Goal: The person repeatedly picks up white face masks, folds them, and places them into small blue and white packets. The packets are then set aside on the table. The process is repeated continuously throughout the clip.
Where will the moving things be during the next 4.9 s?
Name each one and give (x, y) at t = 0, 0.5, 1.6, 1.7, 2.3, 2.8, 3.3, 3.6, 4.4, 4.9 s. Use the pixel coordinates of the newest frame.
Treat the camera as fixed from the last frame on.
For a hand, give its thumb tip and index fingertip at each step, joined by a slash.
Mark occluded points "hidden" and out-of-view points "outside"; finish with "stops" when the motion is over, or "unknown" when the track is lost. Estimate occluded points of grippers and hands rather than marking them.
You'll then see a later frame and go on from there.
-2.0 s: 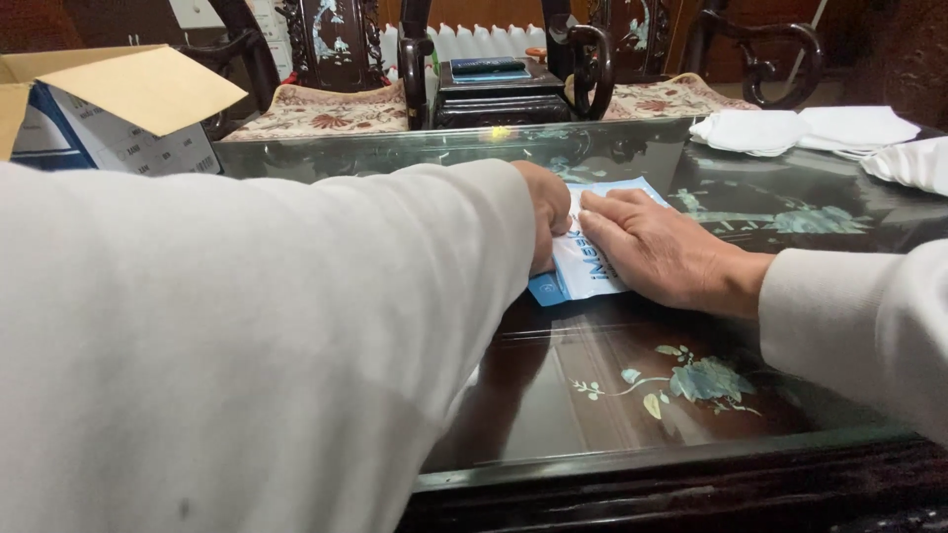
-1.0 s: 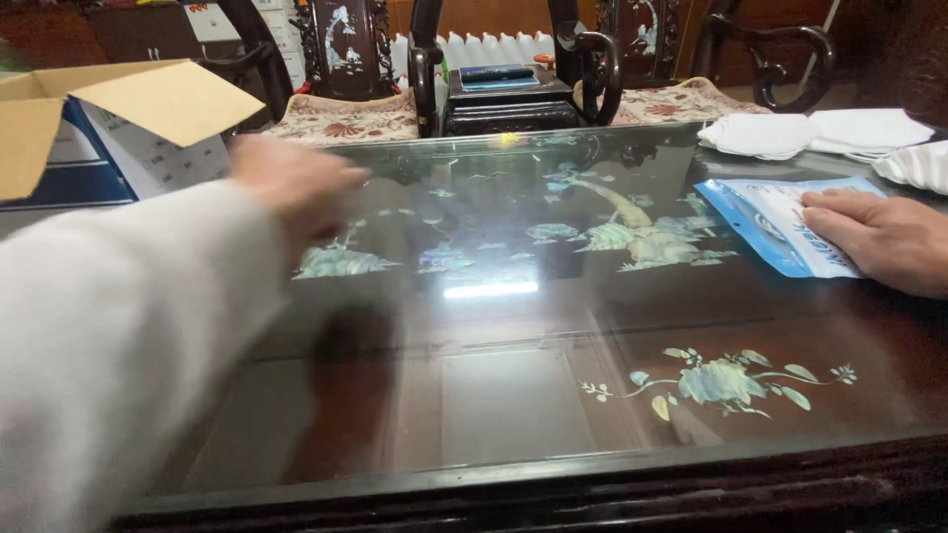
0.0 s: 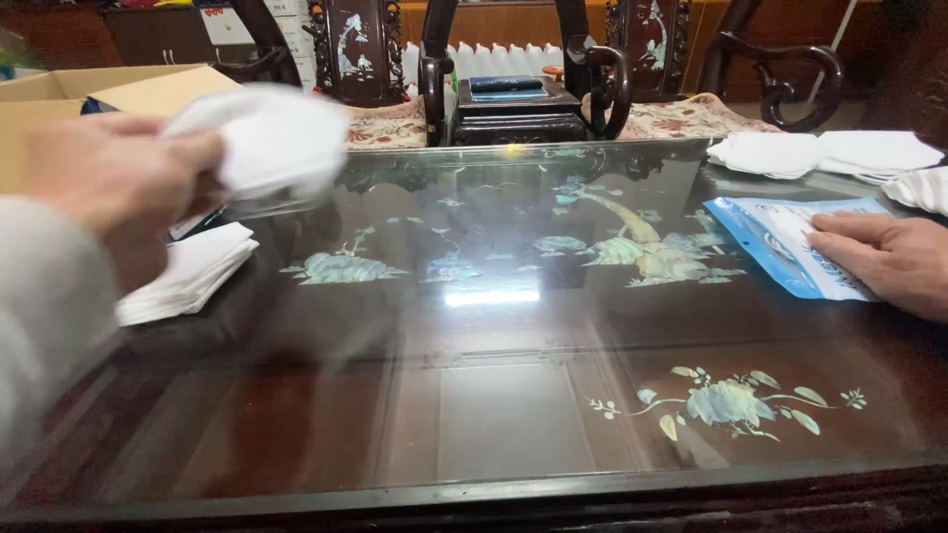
blue and white mask packet: (800, 246) (790, 255) (790, 255) (790, 255) (790, 255) (790, 255) (747, 220) (626, 215) (596, 262) (601, 266)
white face mask: (267, 141) (531, 188) (535, 203) (536, 194) (535, 214) (541, 236) (548, 231) (586, 222) hidden hidden
left hand: (221, 147)/(217, 168) (479, 217)/(490, 207) (533, 226)/(531, 238) (533, 224)/(531, 238) (495, 214)/(521, 230) (519, 240)/(523, 216) (529, 222)/(524, 216) (570, 210)/(561, 216) (584, 230)/(577, 226) (589, 264)/(566, 256)
right hand: (812, 239)/(812, 225) (747, 134)/(727, 164) (549, 225)/(547, 233) (554, 224)/(549, 233) (560, 219)/(557, 225) (702, 186)/(725, 178) (756, 209)/(767, 225) (638, 198)/(638, 218) (589, 199)/(618, 193) (589, 206)/(609, 195)

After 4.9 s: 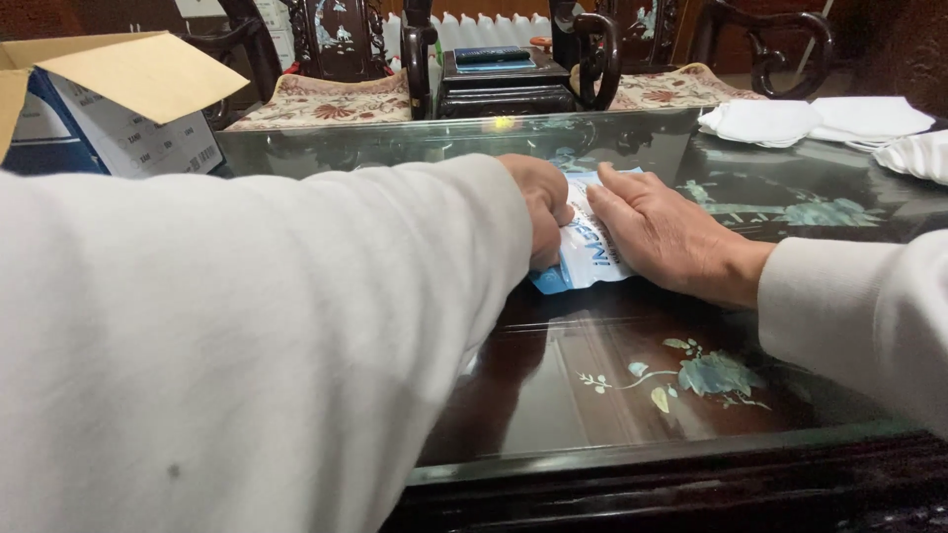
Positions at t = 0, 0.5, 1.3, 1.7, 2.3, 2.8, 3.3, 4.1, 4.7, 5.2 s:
blue and white mask packet: (590, 237) (580, 238) (774, 212) (767, 215) (775, 214) (741, 230) (741, 230) (741, 230) (741, 230) (629, 184)
white face mask: hidden (186, 228) (186, 228) (156, 243) (472, 139) (526, 161) (528, 172) (529, 199) (535, 207) (583, 191)
left hand: (577, 236)/(555, 229) (539, 206)/(503, 213) (213, 209)/(158, 214) (157, 262)/(93, 258) (425, 152)/(420, 158) (485, 165)/(489, 183) (520, 198)/(519, 215) (482, 182)/(509, 194) (514, 209)/(515, 191) (560, 180)/(560, 183)
right hand: (577, 174)/(598, 163) (583, 206)/(583, 185) (785, 202)/(784, 187) (780, 204)/(782, 188) (785, 177)/(815, 169) (552, 153)/(543, 172) (550, 197)/(551, 203) (556, 186)/(553, 199) (716, 209)/(756, 195) (644, 160)/(643, 176)

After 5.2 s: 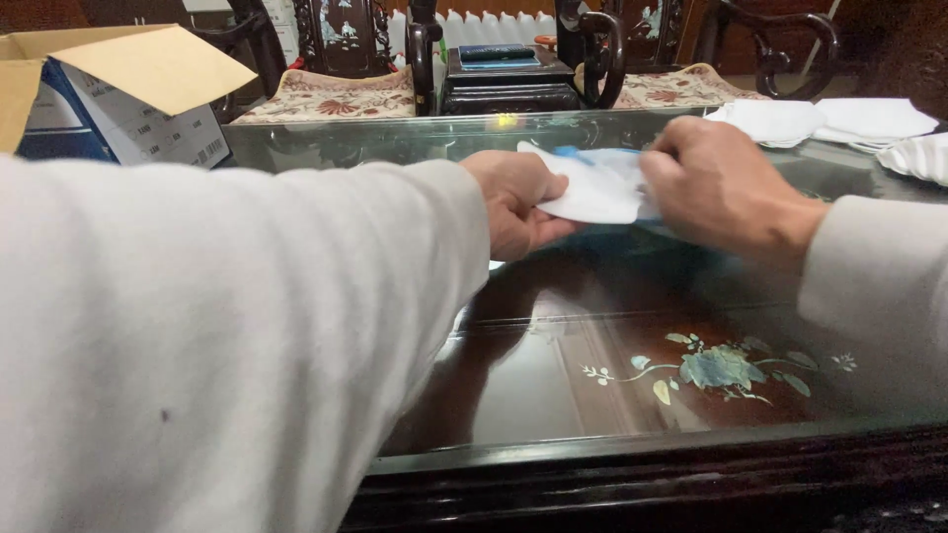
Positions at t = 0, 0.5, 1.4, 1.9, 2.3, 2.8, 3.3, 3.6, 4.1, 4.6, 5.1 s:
blue and white mask packet: (634, 181) (593, 219) (612, 231) (686, 216) (777, 212) (772, 214) (777, 215) (774, 212) (793, 226) stops
white face mask: (188, 208) (188, 208) (188, 208) (188, 208) (188, 208) (160, 236) (163, 222) (295, 98) (529, 133) (535, 167) (528, 152)
left hand: (562, 177)/(562, 180) (544, 172)/(553, 189) (565, 244)/(564, 212) (462, 243)/(462, 249) (430, 192)/(429, 204) (170, 255)/(77, 273) (162, 246)/(123, 246) (270, 133)/(262, 143) (484, 166)/(498, 171) (519, 192)/(514, 211) (521, 197)/(521, 209)
right hand: (647, 158)/(646, 174) (585, 152)/(590, 176) (591, 184)/(578, 177) (697, 201)/(723, 229) (783, 198)/(801, 227) (785, 197)/(788, 217) (788, 197)/(812, 230) (784, 204)/(794, 187) (623, 94)/(618, 116) (551, 198)/(547, 203) (553, 195)/(550, 200)

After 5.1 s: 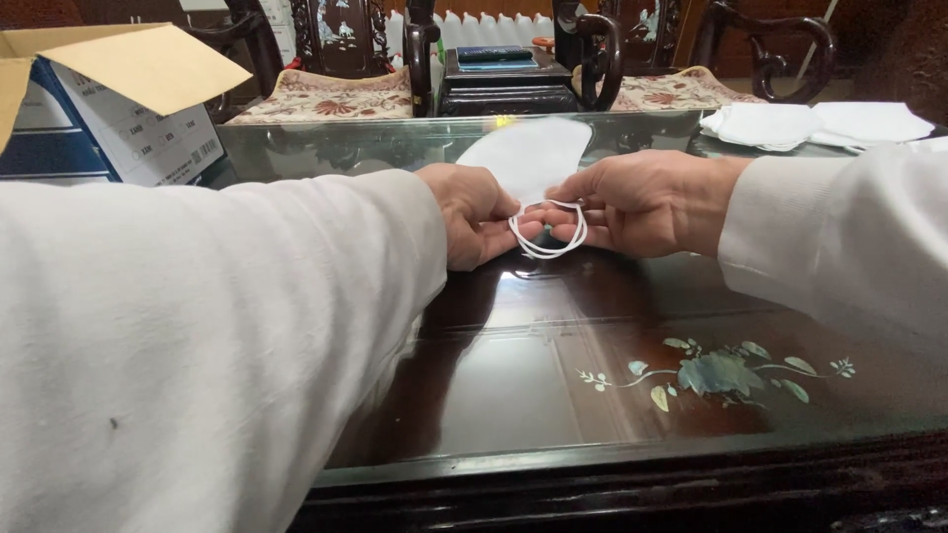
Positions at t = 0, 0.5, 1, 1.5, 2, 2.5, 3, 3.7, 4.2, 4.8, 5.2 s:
blue and white mask packet: (792, 235) (792, 235) (792, 235) (663, 200) (576, 227) (587, 229) (584, 237) (641, 228) (802, 213) stops
white face mask: (526, 158) (523, 202) (536, 208) (583, 188) (543, 199) hidden hidden hidden hidden hidden hidden
left hand: (519, 202)/(519, 214) (475, 168)/(492, 189) (512, 200)/(511, 191) (565, 173)/(564, 174) (534, 181)/(537, 186) (586, 184)/(574, 195) (558, 237)/(541, 223) (472, 229)/(475, 223) (394, 177)/(388, 173) (167, 265)/(84, 279) (169, 267)/(112, 260)
right hand: (551, 200)/(548, 206) (556, 196)/(553, 197) (716, 181)/(756, 175) (665, 176)/(673, 195) (563, 193)/(559, 209) (588, 174)/(598, 211) (581, 185)/(577, 169) (650, 212)/(681, 244) (824, 204)/(845, 229) stops

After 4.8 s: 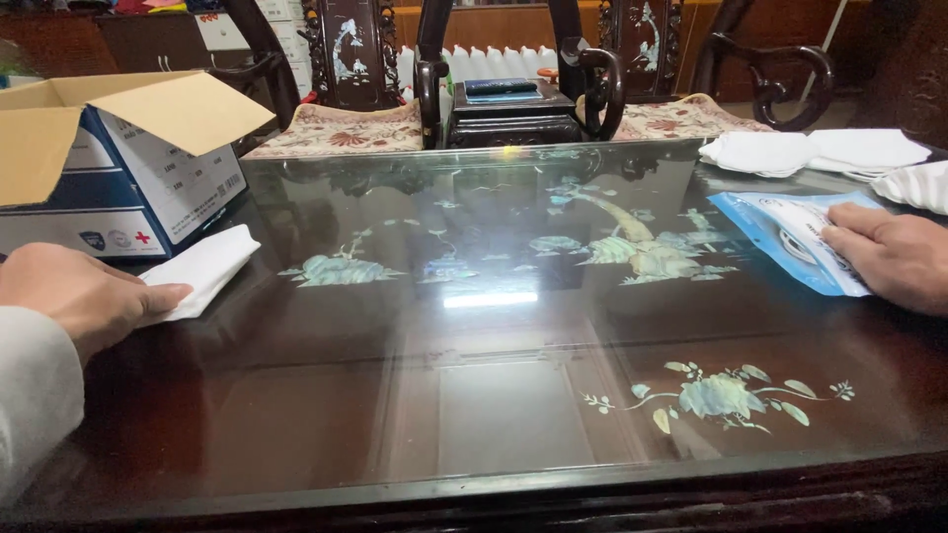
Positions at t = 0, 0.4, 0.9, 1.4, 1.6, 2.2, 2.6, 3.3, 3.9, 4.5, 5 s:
blue and white mask packet: (800, 241) (799, 242) (818, 245) hidden hidden hidden hidden (780, 231) (584, 230) (599, 262) (598, 267)
white face mask: (200, 266) (198, 262) (412, 157) (539, 191) (541, 209) (553, 216) (549, 238) (546, 236) (570, 241) hidden hidden
left hand: (193, 295)/(117, 308) (196, 296)/(144, 290) (359, 175)/(361, 179) (522, 214)/(513, 222) (522, 231)/(514, 241) (518, 230)/(523, 238) (498, 186)/(509, 218) (530, 226)/(526, 219) (568, 213)/(557, 222) (581, 266)/(582, 225) (547, 284)/(552, 260)
right hand: (823, 229)/(842, 254) (824, 231)/(845, 256) (790, 166)/(838, 143) (547, 216)/(553, 224) (544, 233)/(550, 236) (571, 206)/(563, 220) (564, 229)/(579, 221) (787, 231)/(791, 240) (590, 217)/(587, 229) (597, 211)/(613, 237) (586, 218)/(593, 194)

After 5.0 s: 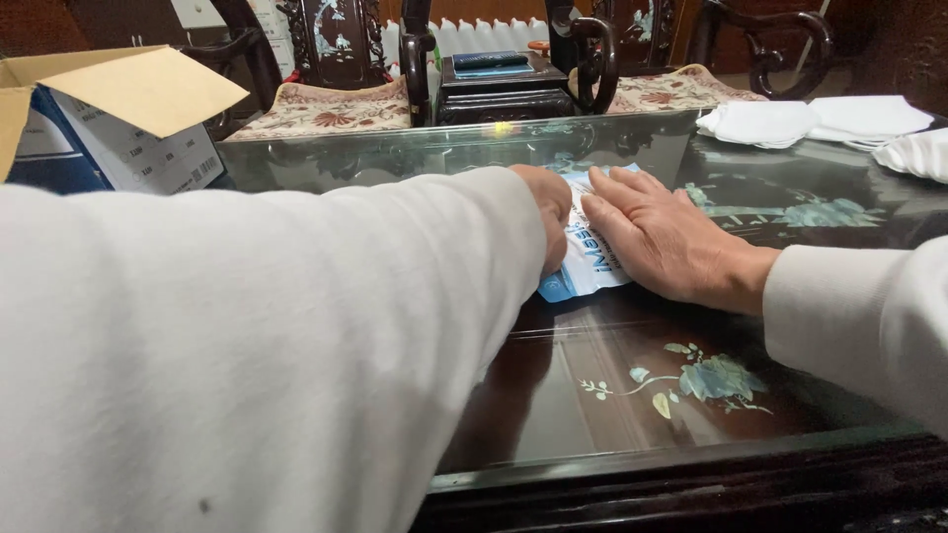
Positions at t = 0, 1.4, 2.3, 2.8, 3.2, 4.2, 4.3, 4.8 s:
blue and white mask packet: (590, 240) (787, 218) (787, 222) (787, 220) (802, 223) hidden hidden hidden
white face mask: (175, 234) (175, 234) (160, 254) (167, 242) (419, 129) (507, 182) (507, 164) (513, 206)
left hand: (537, 259)/(543, 235) (464, 197)/(456, 202) (172, 285)/(106, 274) (171, 273)/(113, 270) (385, 152)/(388, 160) (505, 212)/(503, 218) (502, 213)/(502, 217) (447, 177)/(492, 210)
right hand: (576, 188)/(583, 165) (803, 204)/(824, 231) (808, 210)/(806, 218) (810, 211)/(803, 198) (747, 159)/(732, 127) (541, 206)/(535, 211) (543, 205)/(537, 210) (547, 210)/(548, 215)

